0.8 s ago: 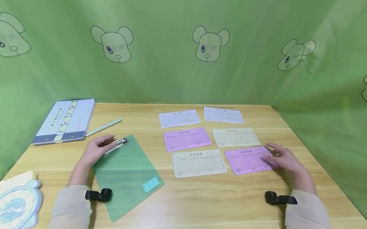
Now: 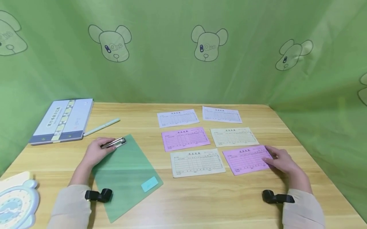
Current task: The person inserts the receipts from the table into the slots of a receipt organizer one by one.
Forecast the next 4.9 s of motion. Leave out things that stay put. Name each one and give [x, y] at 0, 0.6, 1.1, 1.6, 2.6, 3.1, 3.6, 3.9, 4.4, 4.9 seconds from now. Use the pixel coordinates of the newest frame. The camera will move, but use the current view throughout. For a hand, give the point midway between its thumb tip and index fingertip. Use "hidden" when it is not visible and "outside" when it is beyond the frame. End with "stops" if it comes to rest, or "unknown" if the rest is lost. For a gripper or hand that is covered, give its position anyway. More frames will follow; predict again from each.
pink receipt: [248, 160] [250, 159] [253, 157] [255, 145] [170, 139] [141, 153] [125, 159] [120, 162] [119, 160] [116, 159]
right hand: [271, 151] [272, 151] [277, 153] [281, 146] [201, 132] [174, 142] [158, 148] [152, 149] [150, 149] [147, 148]

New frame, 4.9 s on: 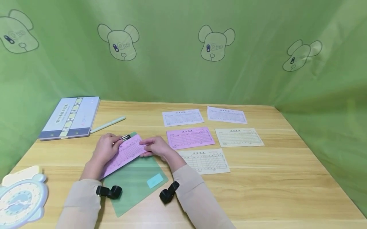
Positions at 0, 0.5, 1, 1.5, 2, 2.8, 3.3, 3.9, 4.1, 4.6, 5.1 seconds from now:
pale yellow receipt: [204, 162] [204, 162] [204, 162] [204, 162] [204, 162] [204, 162] [202, 162] [202, 160] [201, 162] [201, 162] [194, 157]
right hand: [152, 146] [150, 145] [149, 142] [153, 141] [177, 138] [228, 144] [228, 154] [227, 155] [227, 155] [227, 154] [223, 146]

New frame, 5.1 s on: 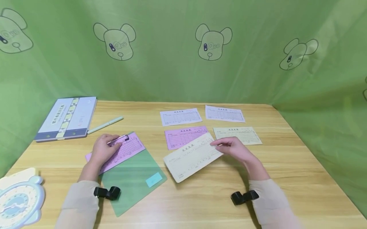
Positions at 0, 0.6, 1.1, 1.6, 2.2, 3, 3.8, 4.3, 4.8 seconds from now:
pale yellow receipt: [193, 157] [157, 151] [135, 157] [124, 158] [120, 156] [116, 152] stops
right hand: [222, 145] [187, 143] [168, 146] [154, 147] [150, 146] [148, 142] [158, 141] [180, 135] [218, 129]

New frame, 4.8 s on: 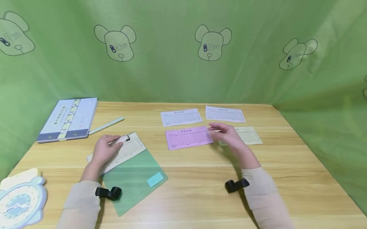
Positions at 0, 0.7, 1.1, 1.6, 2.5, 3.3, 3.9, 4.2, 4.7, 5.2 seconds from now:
pale yellow receipt: [245, 135] [245, 135] [238, 136] [237, 136] [238, 135] [200, 125] [156, 140] [141, 151] [127, 158] [120, 159]
right hand: [219, 129] [257, 126] [262, 132] [260, 134] [264, 134] [229, 124] [187, 131] [173, 138] [158, 144] [149, 146]

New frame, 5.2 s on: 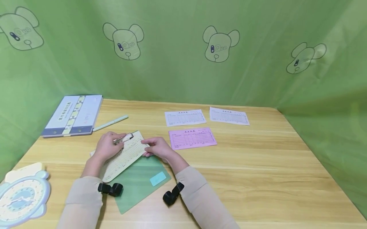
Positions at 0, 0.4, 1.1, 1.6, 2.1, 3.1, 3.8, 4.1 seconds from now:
right hand: [152, 145] [153, 146] [153, 144] [151, 141] [152, 141] [200, 131] [222, 129] [219, 132]

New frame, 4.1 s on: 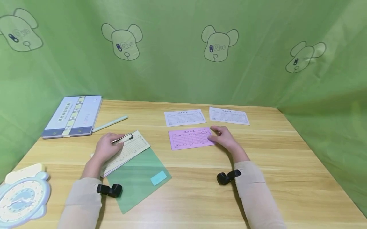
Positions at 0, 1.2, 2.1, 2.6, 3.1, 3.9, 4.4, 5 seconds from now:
pink receipt: [192, 138] [192, 137] [177, 139] [156, 147] [137, 154] [127, 156] [121, 152] [122, 152]
right hand: [218, 132] [218, 133] [208, 134] [189, 137] [170, 142] [157, 143] [154, 142] [154, 141]

